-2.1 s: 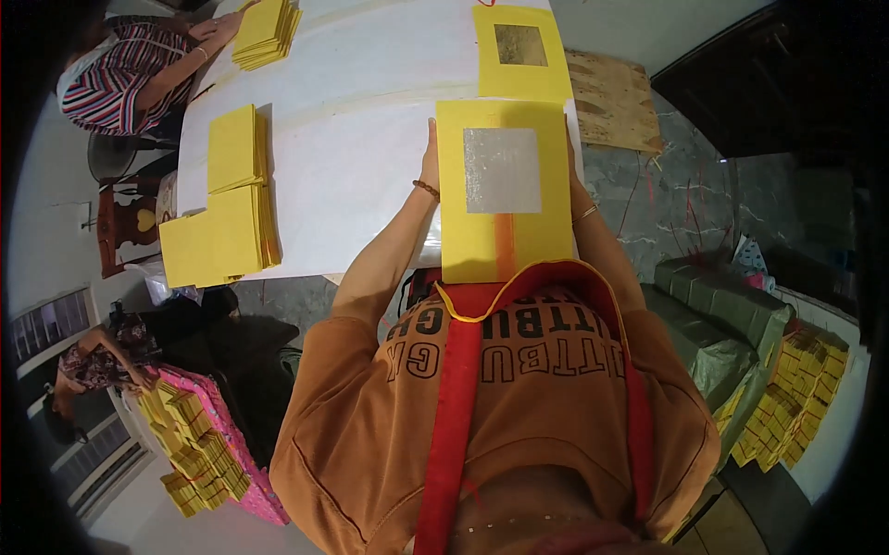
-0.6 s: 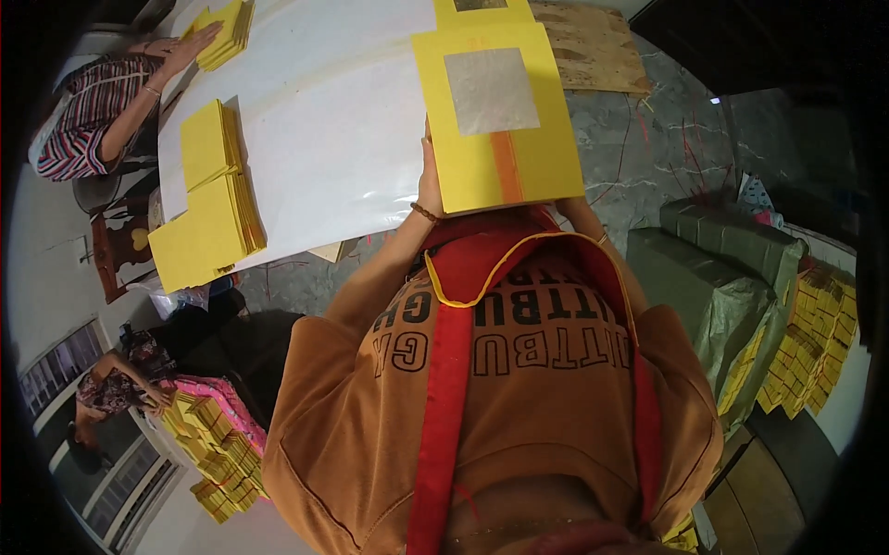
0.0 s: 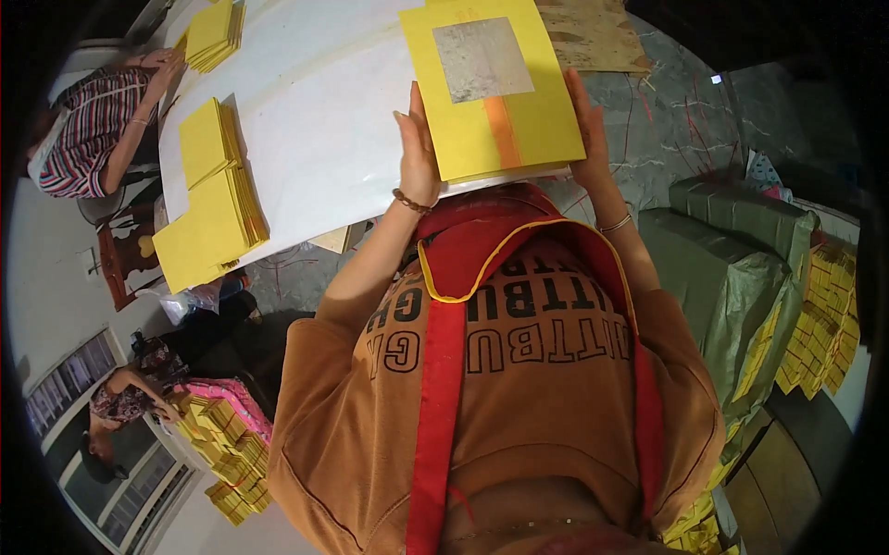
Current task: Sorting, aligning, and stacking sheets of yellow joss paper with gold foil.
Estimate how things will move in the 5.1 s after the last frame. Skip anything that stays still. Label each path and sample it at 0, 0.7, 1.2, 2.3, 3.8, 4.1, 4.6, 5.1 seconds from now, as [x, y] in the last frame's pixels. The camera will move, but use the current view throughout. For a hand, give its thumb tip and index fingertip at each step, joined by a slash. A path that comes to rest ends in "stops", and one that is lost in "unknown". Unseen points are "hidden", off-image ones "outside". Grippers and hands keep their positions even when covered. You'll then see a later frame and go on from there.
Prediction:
left hand: [392, 113]/[416, 83] [468, 136]/[450, 94] [483, 151]/[481, 136] [462, 123]/[462, 133] [490, 171]/[513, 133] [488, 176]/[508, 136] [475, 133]/[478, 129] [464, 133]/[466, 127]
right hand: [603, 107]/[571, 70] [556, 127]/[538, 88] [588, 112]/[538, 91] [544, 151]/[532, 85] [549, 115]/[532, 106] [548, 116]/[532, 104] [548, 109]/[532, 89] [559, 108]/[541, 94]

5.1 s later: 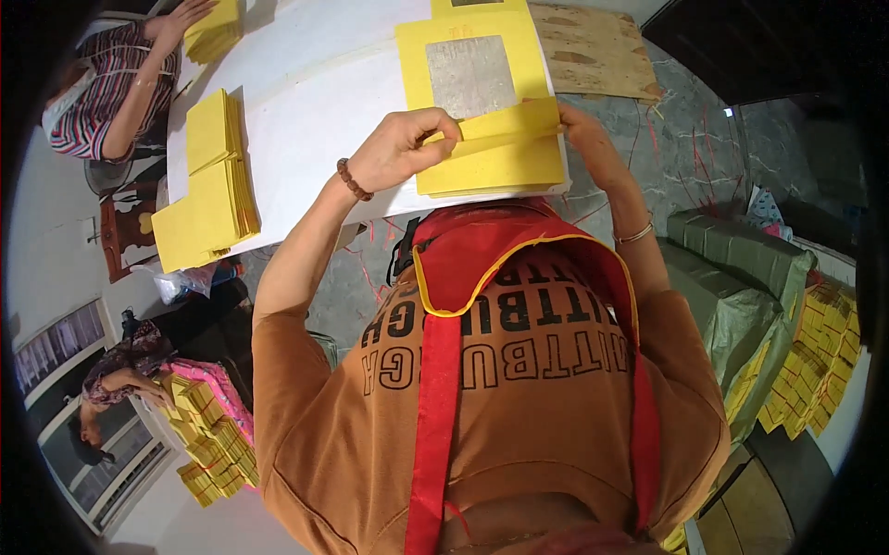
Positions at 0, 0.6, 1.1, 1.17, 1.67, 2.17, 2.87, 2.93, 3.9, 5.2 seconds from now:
left hand: [447, 148]/[451, 142] [469, 192]/[481, 156] [460, 152]/[477, 139] [461, 160]/[481, 146] [465, 195]/[485, 161] [465, 183]/[476, 158] [465, 194]/[480, 161] [465, 195]/[479, 162] [445, 158]/[457, 127] [433, 104]/[425, 116]
right hand: [545, 129]/[530, 114] [537, 124]/[532, 122] [543, 138]/[534, 119] [539, 141]/[528, 123] [543, 132]/[529, 112] [546, 131]/[530, 113] [543, 132]/[531, 110] [543, 132]/[531, 110] [537, 135]/[533, 121] [540, 125]/[551, 84]

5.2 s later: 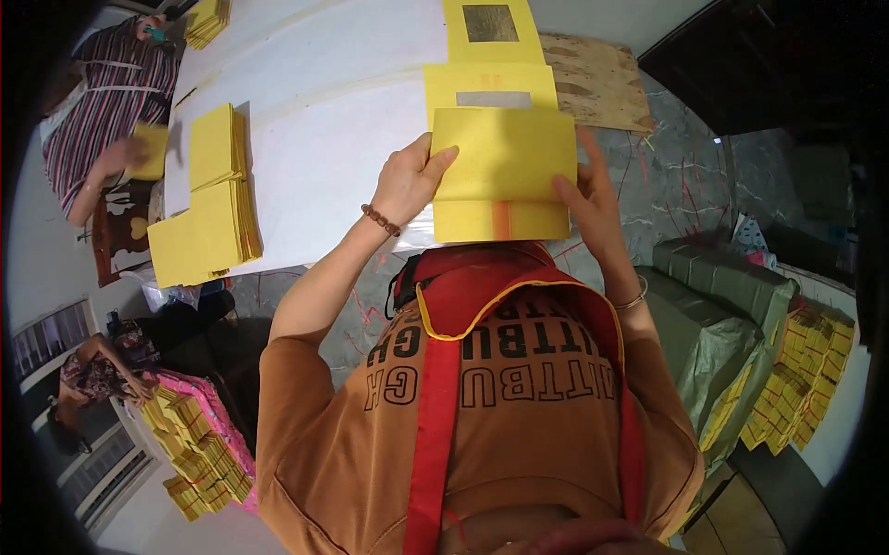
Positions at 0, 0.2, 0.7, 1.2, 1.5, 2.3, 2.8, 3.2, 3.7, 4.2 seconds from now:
bundle of yellow joss paper sheets: [503, 155] [501, 150] [499, 141] [502, 144] [501, 141] [495, 147] [487, 150] [335, 31] [351, 78] [362, 56]
left hand: [451, 148]/[440, 158] [452, 145]/[438, 157] [447, 140]/[429, 123] [512, 181]/[519, 132] [502, 173]/[513, 131] [504, 208]/[502, 165] [501, 186]/[511, 162] [336, 63]/[344, 34] [374, 106]/[366, 83] [376, 93]/[365, 73]
right hand: [553, 179]/[565, 137] [548, 169]/[552, 139] [545, 169]/[548, 143] [543, 175]/[554, 147] [502, 238]/[494, 193] [509, 161]/[517, 122] [605, 109]/[567, 89] [579, 155]/[578, 144] [556, 176]/[564, 162] [536, 158]/[548, 143]

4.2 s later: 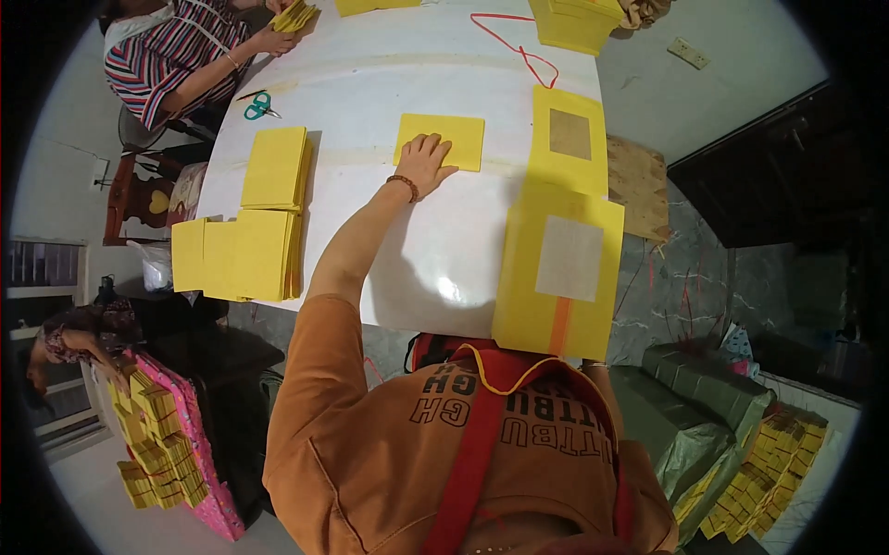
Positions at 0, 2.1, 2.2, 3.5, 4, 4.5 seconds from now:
left hand: [449, 170]/[443, 145] [475, 189]/[474, 169] [468, 185]/[470, 162] [469, 172]/[470, 145] [480, 160]/[472, 137] [469, 232]/[480, 216]
right hand: [578, 272]/[590, 259] [649, 235]/[630, 209] [649, 235]/[629, 211] [618, 251]/[607, 242] [627, 239]/[627, 215] [611, 241]/[629, 205]

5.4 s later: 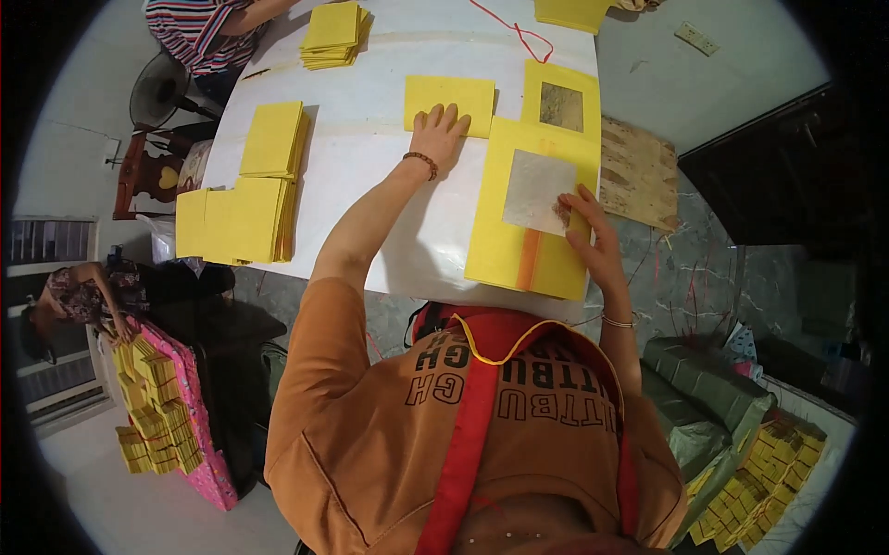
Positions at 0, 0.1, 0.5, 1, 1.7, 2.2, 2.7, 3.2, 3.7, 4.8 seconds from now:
bundle of yellow joss paper sheets: [449, 105] [450, 108] [475, 61] [489, 47] [482, 90] [463, 102] stops
left hand: [453, 139]/[466, 118] [455, 138]/[466, 119] [463, 83]/[475, 66] [464, 67]/[449, 45] [448, 109]/[441, 86] [433, 116]/[420, 90] [470, 133]/[468, 107] [474, 123]/[469, 103] [460, 188]/[485, 186] [469, 134]/[476, 118]
right hand: [569, 236]/[569, 200] [576, 230]/[575, 198] [605, 92]/[590, 93] [533, 69]/[522, 59] [517, 103]/[522, 95] [485, 123]/[470, 104] [489, 121]/[475, 106] [617, 118]/[611, 111] [585, 214]/[581, 202] [608, 212]/[602, 204]

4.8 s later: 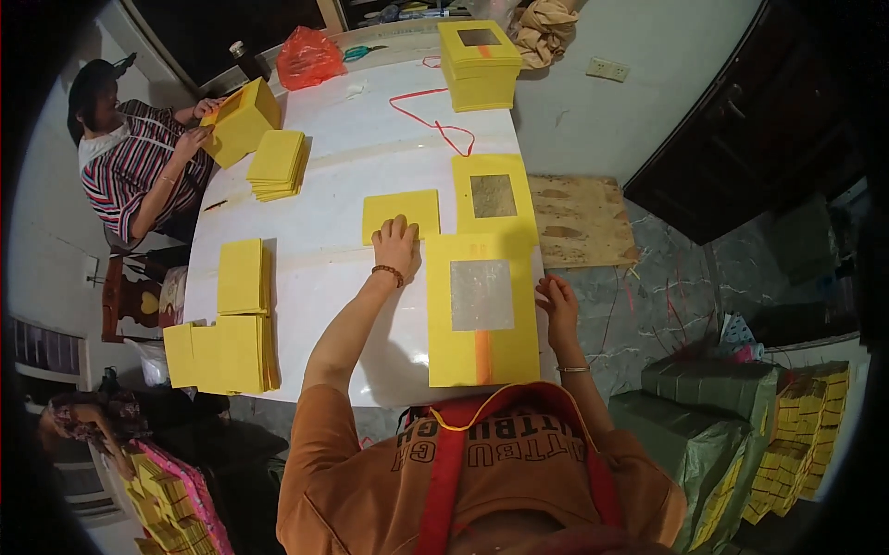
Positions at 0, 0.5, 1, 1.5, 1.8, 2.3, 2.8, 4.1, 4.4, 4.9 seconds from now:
left hand: [411, 244]/[415, 228] [421, 295]/[444, 293] [437, 337]/[431, 307] [466, 376]/[470, 363] [463, 364]/[463, 359] [459, 357]/[457, 355] [457, 355]/[456, 357] [454, 366]/[460, 348] [430, 344]/[452, 328] [436, 326]/[432, 320]
right hand: [553, 283]/[547, 276] [537, 291]/[533, 272] [512, 322]/[507, 313] [516, 316]/[509, 318] [523, 309]/[510, 318] [527, 309]/[509, 319] [536, 308]/[508, 315] [518, 334]/[503, 329] [522, 335]/[506, 328] [517, 327]/[516, 311]

